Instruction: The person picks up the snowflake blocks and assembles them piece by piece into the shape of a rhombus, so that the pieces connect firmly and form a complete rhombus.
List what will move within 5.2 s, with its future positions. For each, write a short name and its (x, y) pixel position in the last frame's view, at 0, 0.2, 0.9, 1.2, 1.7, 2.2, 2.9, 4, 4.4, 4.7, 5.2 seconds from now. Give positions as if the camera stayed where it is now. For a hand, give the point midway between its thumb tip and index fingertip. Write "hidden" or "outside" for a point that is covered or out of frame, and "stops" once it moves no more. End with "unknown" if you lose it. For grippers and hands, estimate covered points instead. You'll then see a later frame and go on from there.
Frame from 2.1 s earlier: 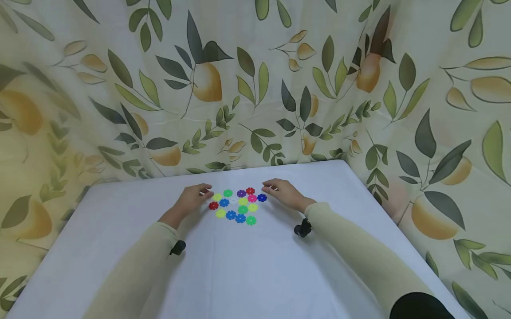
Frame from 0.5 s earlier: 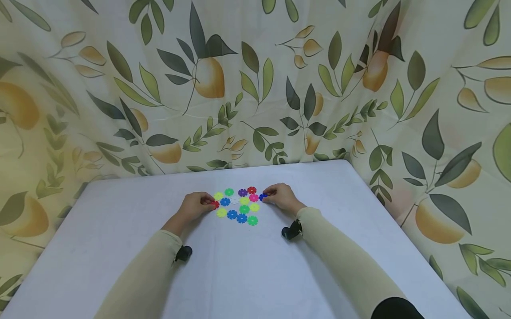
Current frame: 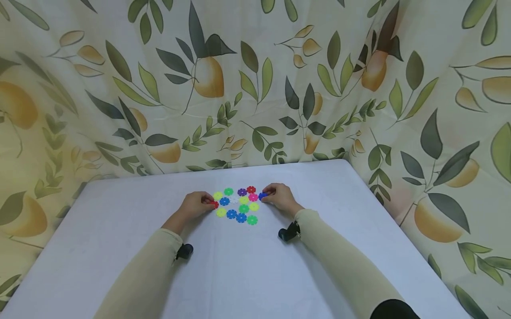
red snowflake block: (213, 204) (212, 203) (208, 202) (206, 201) (212, 212) (221, 219) (228, 224) (235, 227) stops
dark blue snowflake block: (263, 195) (263, 196) (263, 197) (263, 198) (264, 203) (261, 210) (258, 215) (250, 225) (249, 225) (248, 225) (246, 227)
left hand: (223, 204) (224, 205) (219, 202) (217, 201) (221, 208) (229, 214) (235, 220) (243, 222) stops
right hand: (271, 196) (271, 196) (274, 195) (274, 197) (275, 202) (272, 208) (268, 215) (260, 225) (260, 225) (259, 226) (256, 227)

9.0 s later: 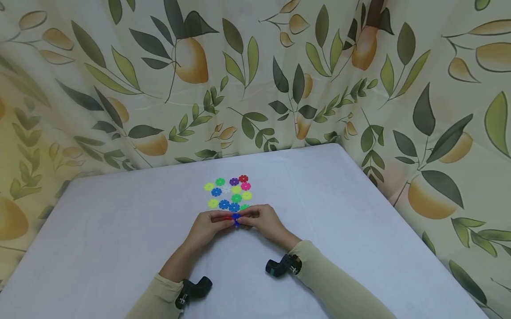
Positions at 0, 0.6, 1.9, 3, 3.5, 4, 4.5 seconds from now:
red snowflake block: (228, 217) (225, 212) (222, 208) (221, 207) (220, 206) (222, 207) (222, 213)
dark blue snowflake block: (236, 219) (234, 216) (231, 212) (230, 209) (229, 209) (231, 210) (233, 211)
left hand: (244, 218) (241, 214) (238, 209) (236, 208) (234, 207) (236, 208) (240, 212)
right hand: (246, 218) (252, 212) (253, 208) (254, 208) (250, 208) stops

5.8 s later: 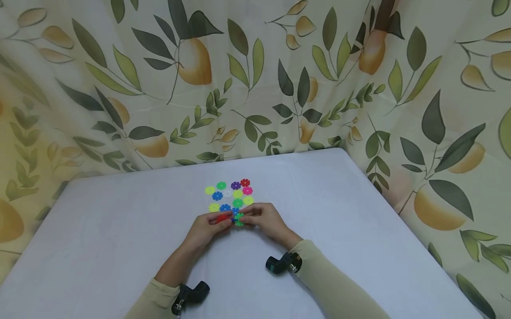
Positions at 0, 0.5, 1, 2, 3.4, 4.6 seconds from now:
red snowflake block: (224, 217) (223, 219) (224, 227) hidden hidden hidden
yellow snowflake block: (248, 200) (248, 200) (248, 200) (248, 200) (248, 200) (251, 210)
right hand: (249, 216) (249, 216) (248, 218) (257, 198) (256, 199) (260, 208)

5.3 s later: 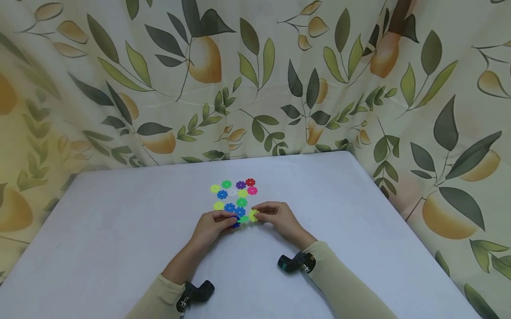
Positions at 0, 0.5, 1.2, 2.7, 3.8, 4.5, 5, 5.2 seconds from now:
red snowflake block: hidden hidden hidden (231, 247) (230, 250) (220, 243) stops
dark blue snowflake block: (236, 222) (236, 223) (236, 224) (238, 241) (233, 239) (223, 231) stops
green snowflake block: (244, 220) (244, 220) (244, 221) (243, 230) (237, 230) (226, 222) stops
yellow snowflake block: (253, 215) (252, 216) (250, 219) (247, 225) (241, 221) (228, 213) stops
left hand: (246, 218) (246, 218) (247, 220) (253, 226) (248, 220) (235, 212) stops
right hand: (262, 211) (262, 212) (260, 215) (256, 219) (254, 218) (250, 208) stops

